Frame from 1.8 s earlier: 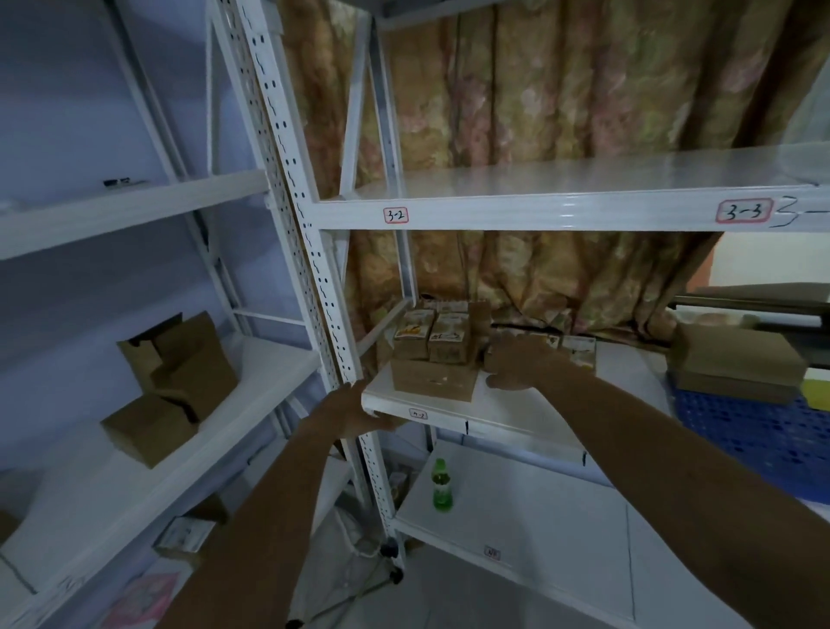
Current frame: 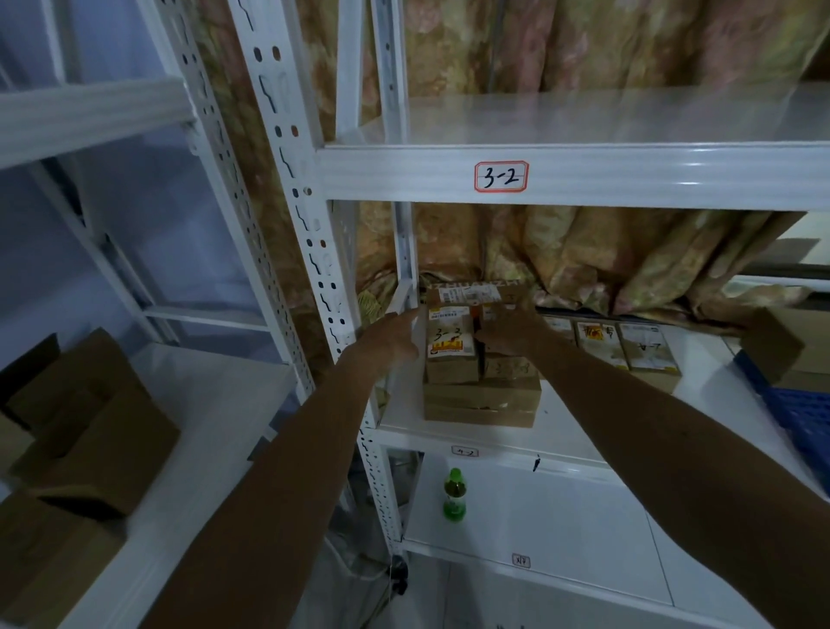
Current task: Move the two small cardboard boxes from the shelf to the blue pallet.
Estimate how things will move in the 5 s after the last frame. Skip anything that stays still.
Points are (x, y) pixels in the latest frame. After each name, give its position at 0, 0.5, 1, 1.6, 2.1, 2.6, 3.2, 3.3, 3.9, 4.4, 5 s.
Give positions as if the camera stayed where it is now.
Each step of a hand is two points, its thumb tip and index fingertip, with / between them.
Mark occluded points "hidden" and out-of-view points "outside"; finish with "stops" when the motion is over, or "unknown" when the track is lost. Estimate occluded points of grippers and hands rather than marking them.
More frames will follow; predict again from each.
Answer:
small cardboard box with yellow-printed label: (451, 345) (451, 345) (449, 345) (456, 353) (503, 337) (558, 319) (734, 405) (768, 442) outside outside outside
small cardboard box with white label: (508, 355) (505, 346) (548, 311) (586, 320) (656, 335) (735, 352) outside outside outside outside outside
left hand: (410, 351)/(417, 303) (426, 347)/(423, 305) (465, 325)/(445, 288) (506, 338)/(468, 308) unknown

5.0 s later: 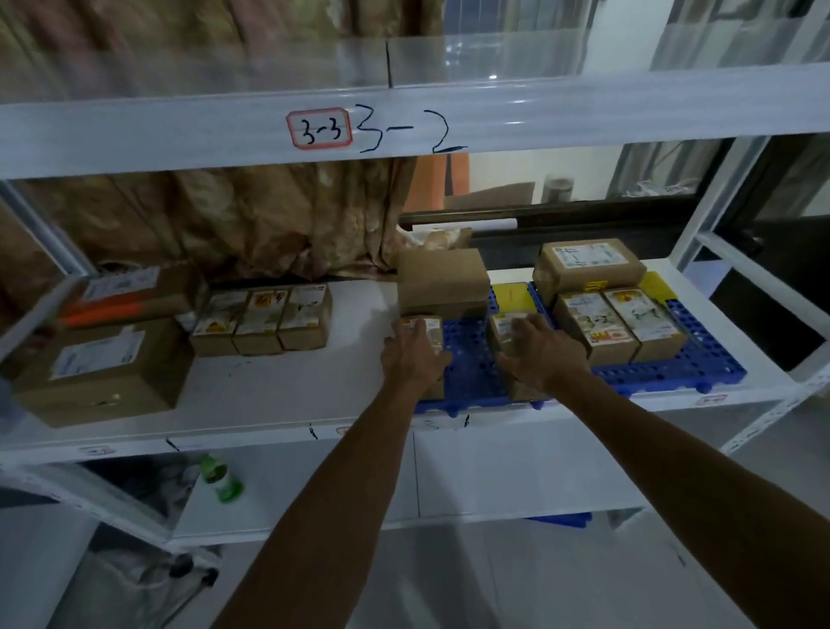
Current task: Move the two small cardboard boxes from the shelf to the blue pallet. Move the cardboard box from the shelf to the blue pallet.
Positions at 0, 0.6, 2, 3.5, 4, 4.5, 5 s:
small cardboard box with white label: (516, 354) (524, 321) (764, 301) (689, 314) stops
left hand: (449, 350)/(419, 323) (459, 340)/(425, 316) (620, 292)/(598, 264) (599, 325)/(572, 305) (603, 312)/(559, 289) (601, 294)/(527, 285) (398, 416)/(299, 389)
right hand: (494, 352)/(516, 328) (506, 323)/(523, 298) (734, 293)/(763, 266) (675, 305)/(682, 293) (697, 293)/(708, 272) (644, 270)/(648, 244) (471, 340)/(470, 300)

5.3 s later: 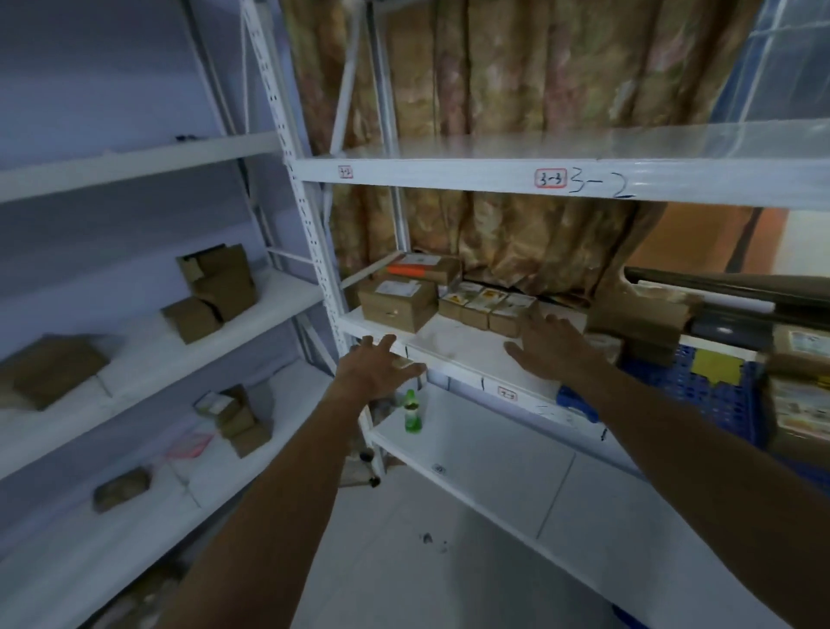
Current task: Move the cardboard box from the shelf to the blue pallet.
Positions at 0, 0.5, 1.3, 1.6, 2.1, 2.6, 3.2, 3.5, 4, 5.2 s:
larger cardboard box with white shipping label: (398, 302) (398, 302) (398, 302) (398, 302) (405, 307) (410, 311) (409, 313) (408, 312) (424, 294) (621, 368)
left hand: (431, 362)/(394, 341) (342, 389)/(312, 367) (369, 317)/(351, 290) (368, 306)/(356, 275) (365, 307)/(366, 268) (376, 316)/(378, 277) (378, 313)/(381, 281) (373, 311)/(375, 280) (379, 300)/(385, 261) (543, 384)/(561, 315)
right hand: (505, 342)/(524, 314) (438, 353)/(455, 329) (408, 312)/(427, 286) (398, 314)/(420, 279) (384, 311)/(415, 276) (387, 320)/(408, 283) (393, 318)/(409, 287) (388, 317)/(408, 287) (390, 300)/(414, 269) (558, 384)/(620, 338)

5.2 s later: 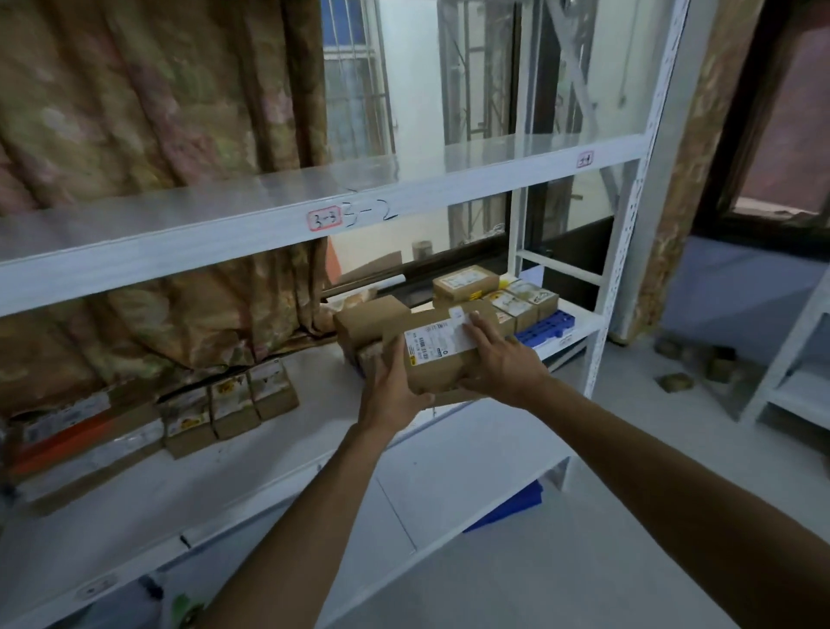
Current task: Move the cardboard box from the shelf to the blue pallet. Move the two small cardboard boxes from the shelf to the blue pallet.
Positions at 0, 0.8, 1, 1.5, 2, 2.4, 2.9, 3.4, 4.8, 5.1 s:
larger cardboard box with white shipping label: (442, 348) (445, 304) (436, 303) (436, 318) (435, 330) (432, 337) stops
left hand: (437, 395)/(400, 335) (450, 330)/(417, 294) (440, 328)/(410, 293) (449, 333)/(417, 307) (454, 341)/(414, 318) (453, 346)/(409, 326) (452, 351)/(410, 327) (452, 362)/(408, 323) (364, 563)/(239, 566) (308, 594)/(199, 594)
right hand: (456, 382)/(465, 318) (466, 320)/(460, 278) (459, 319)/(452, 279) (466, 328)/(452, 295) (462, 335)/(448, 303) (457, 343)/(446, 311) (457, 343)/(447, 310) (460, 340)/(445, 306) (374, 468)/(340, 423) (329, 487)/(310, 450)

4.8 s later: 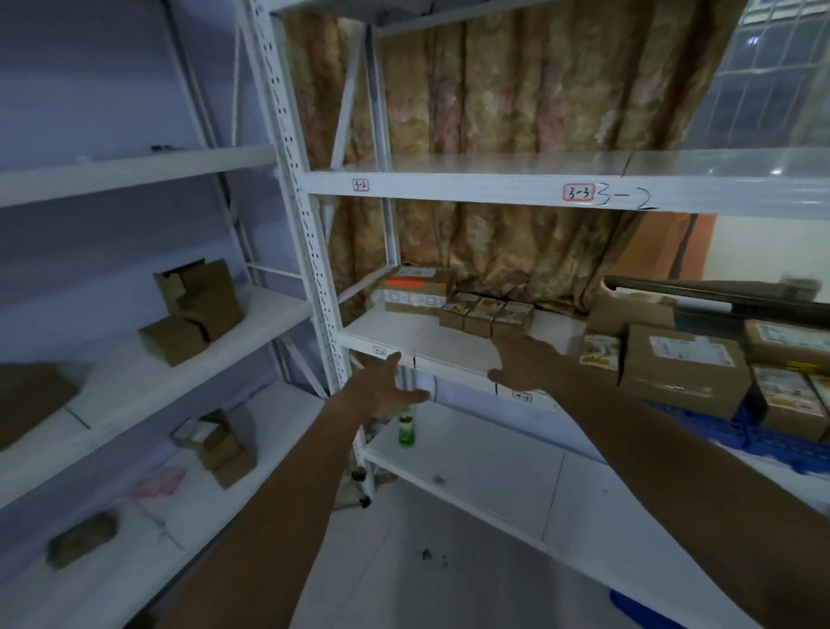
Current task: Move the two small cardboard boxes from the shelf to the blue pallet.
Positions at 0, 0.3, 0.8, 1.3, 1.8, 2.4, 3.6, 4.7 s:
small cardboard box with pale label: (512, 320) (512, 320) (512, 320) (512, 320) (512, 319) (519, 328) (529, 322) (541, 343)
left hand: (434, 394)/(401, 356) (412, 392)/(385, 356) (440, 354)/(418, 333) (464, 339)/(452, 321) (455, 319)/(455, 302) (443, 321)/(447, 297) (462, 322)/(462, 301) (500, 324)/(498, 311)
right hand: (486, 372)/(494, 338) (461, 365)/(472, 344) (482, 326)/(493, 323) (494, 317)/(507, 309) (490, 315)/(512, 308) (486, 312)/(514, 310) (502, 316)/(523, 301) (519, 336)/(540, 321)

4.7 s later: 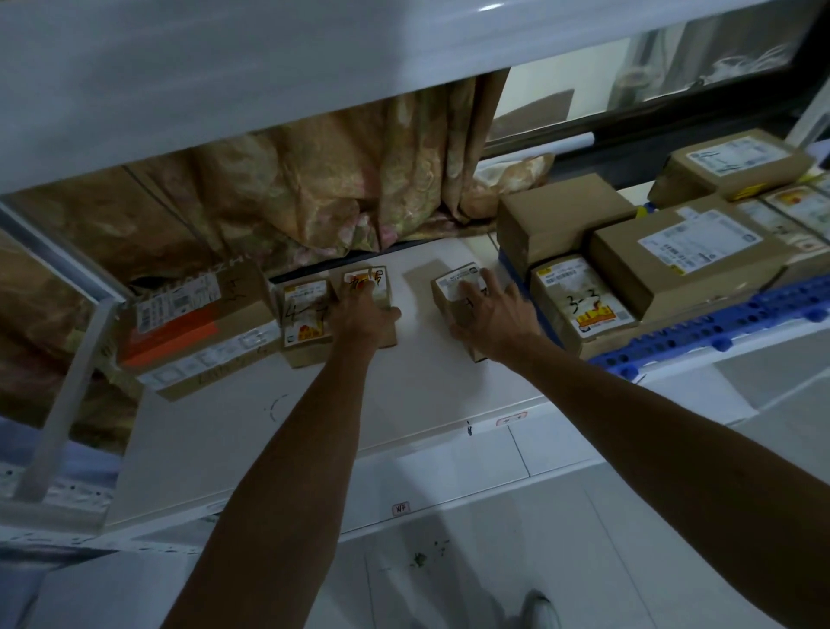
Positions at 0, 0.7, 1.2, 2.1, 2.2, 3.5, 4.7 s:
small cardboard box with pale label: (464, 306) (489, 278) (525, 242) outside outside outside outside
small cardboard box with orange-printed label: (368, 302) (359, 290) (362, 277) (589, 443) (632, 431) outside (794, 206)
left hand: (396, 313)/(373, 289) (396, 289)/(359, 256) (415, 275)/(366, 244) (665, 466)/(594, 395) (719, 447)/(640, 376) outside outside/(795, 180)
right hand: (452, 328)/(464, 283) (477, 294)/(490, 251) (508, 253)/(524, 191) outside outside outside outside

